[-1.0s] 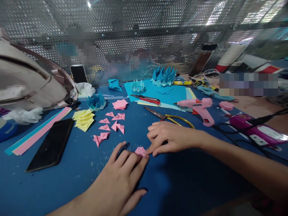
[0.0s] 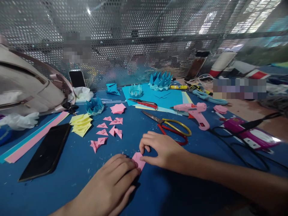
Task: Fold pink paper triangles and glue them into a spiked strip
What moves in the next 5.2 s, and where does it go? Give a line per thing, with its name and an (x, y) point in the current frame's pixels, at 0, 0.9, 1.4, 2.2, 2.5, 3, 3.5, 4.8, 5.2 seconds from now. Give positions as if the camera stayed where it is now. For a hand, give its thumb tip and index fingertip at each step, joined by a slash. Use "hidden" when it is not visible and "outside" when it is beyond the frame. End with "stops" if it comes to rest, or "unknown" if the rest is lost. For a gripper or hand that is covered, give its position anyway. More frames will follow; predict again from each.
left hand: (133, 184)/(145, 171) (133, 178)/(143, 164) (133, 177)/(143, 167) (131, 176)/(143, 166) (131, 176)/(144, 166) (127, 174)/(141, 167) (135, 162)/(131, 162) (137, 159)/(135, 157) (135, 158)/(132, 157)
right hand: (143, 157)/(144, 154) (140, 159)/(144, 160) (146, 159)/(150, 158) (145, 168)/(147, 167) (143, 164)/(145, 165) (138, 159)/(140, 155) (141, 156)/(143, 157) (143, 152)/(145, 156) (143, 152)/(145, 156)

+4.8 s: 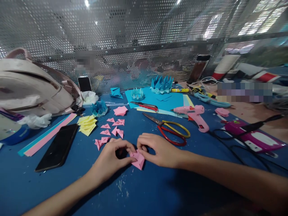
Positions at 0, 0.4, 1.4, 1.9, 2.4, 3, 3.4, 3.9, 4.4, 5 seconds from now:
left hand: (136, 156)/(134, 155) (134, 156)/(131, 155) (131, 150)/(133, 152) (128, 152)/(133, 155) (126, 154)/(135, 152) (118, 152)/(132, 156) (135, 155)/(132, 152) (130, 148)/(131, 151) (131, 148)/(133, 148) (130, 148)/(131, 151)
right hand: (142, 150)/(143, 153) (142, 151)/(143, 153) (139, 153)/(138, 152) (138, 151)/(139, 151) (139, 148)/(136, 150) (139, 151)/(135, 153) (139, 154)/(139, 154) (140, 154)/(137, 152) stops

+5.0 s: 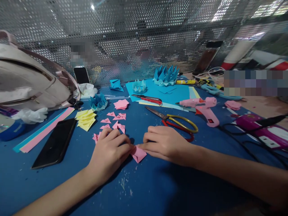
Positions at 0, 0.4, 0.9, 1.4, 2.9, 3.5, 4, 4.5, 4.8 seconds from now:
left hand: (134, 145)/(135, 148) (131, 147)/(135, 151) (127, 145)/(128, 149) (133, 145)/(131, 148) (134, 160)/(141, 153) (132, 162)/(142, 154) (132, 163)/(145, 155) (131, 163)/(141, 160) (132, 164)/(142, 158)

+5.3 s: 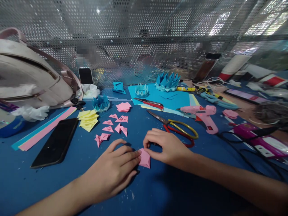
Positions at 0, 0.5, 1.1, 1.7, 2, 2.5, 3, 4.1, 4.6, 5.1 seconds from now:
left hand: (137, 170)/(143, 162) (135, 167)/(144, 160) (137, 170)/(143, 162) (137, 180)/(141, 162) (136, 186)/(142, 162) (135, 177)/(144, 161) (136, 177)/(143, 162) (132, 176)/(143, 169) (140, 161)/(143, 164) (142, 160)/(140, 157)
right hand: (147, 148)/(148, 150) (145, 149)/(144, 151) (146, 149)/(146, 152) (147, 150)/(146, 154) (150, 156)/(155, 155) (147, 151)/(147, 150) (144, 154)/(148, 155) (146, 157)/(148, 157) stops

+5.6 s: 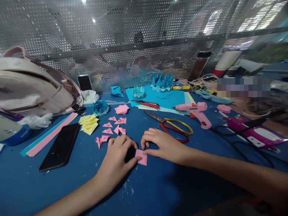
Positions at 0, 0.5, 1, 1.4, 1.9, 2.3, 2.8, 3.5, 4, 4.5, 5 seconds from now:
small folded pink paper: (141, 157) (141, 158) (142, 160) (142, 160) (142, 160) (142, 158) (142, 158) (142, 158) (138, 159) (124, 141) (126, 145)
left hand: (139, 156)/(138, 149) (142, 158)/(139, 155) (137, 155)/(138, 160) (139, 162)/(143, 164) (138, 165)/(146, 163) (135, 171)/(147, 162) (137, 172)/(145, 164) (131, 160)/(140, 158) (132, 153)/(135, 157) (121, 141)/(124, 142) (127, 145)/(127, 149)
right hand: (143, 152)/(144, 149) (142, 153)/(146, 154) (145, 156)/(147, 157) (146, 153)/(151, 156) (148, 152)/(149, 153) (143, 149)/(142, 148) (152, 158)/(147, 155) (149, 156)/(151, 154) (141, 160)/(142, 156) (124, 139)/(127, 140) (126, 144)/(128, 144)

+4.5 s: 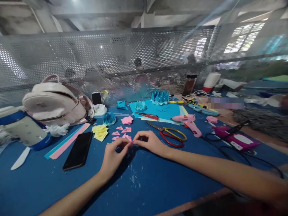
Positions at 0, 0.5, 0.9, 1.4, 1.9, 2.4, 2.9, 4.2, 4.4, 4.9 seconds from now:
small folded pink paper: (132, 143) (134, 146) (134, 144) (136, 152) (136, 155) (136, 155) (136, 153) stops
left hand: (130, 143)/(132, 144) (134, 146)/(134, 150) (134, 145)/(133, 145) (137, 149)/(136, 146) (137, 151)/(138, 149) (137, 151)/(137, 148) (137, 150)/(136, 147) (136, 151)/(135, 139) stops
right hand: (132, 141)/(134, 143) (134, 145)/(135, 146) (137, 143)/(138, 144) (138, 155)/(135, 150) (138, 158)/(136, 154) (137, 158)/(137, 153) (137, 156)/(136, 151) (138, 154)/(137, 153) (137, 152)/(137, 152) (136, 148)/(137, 149)

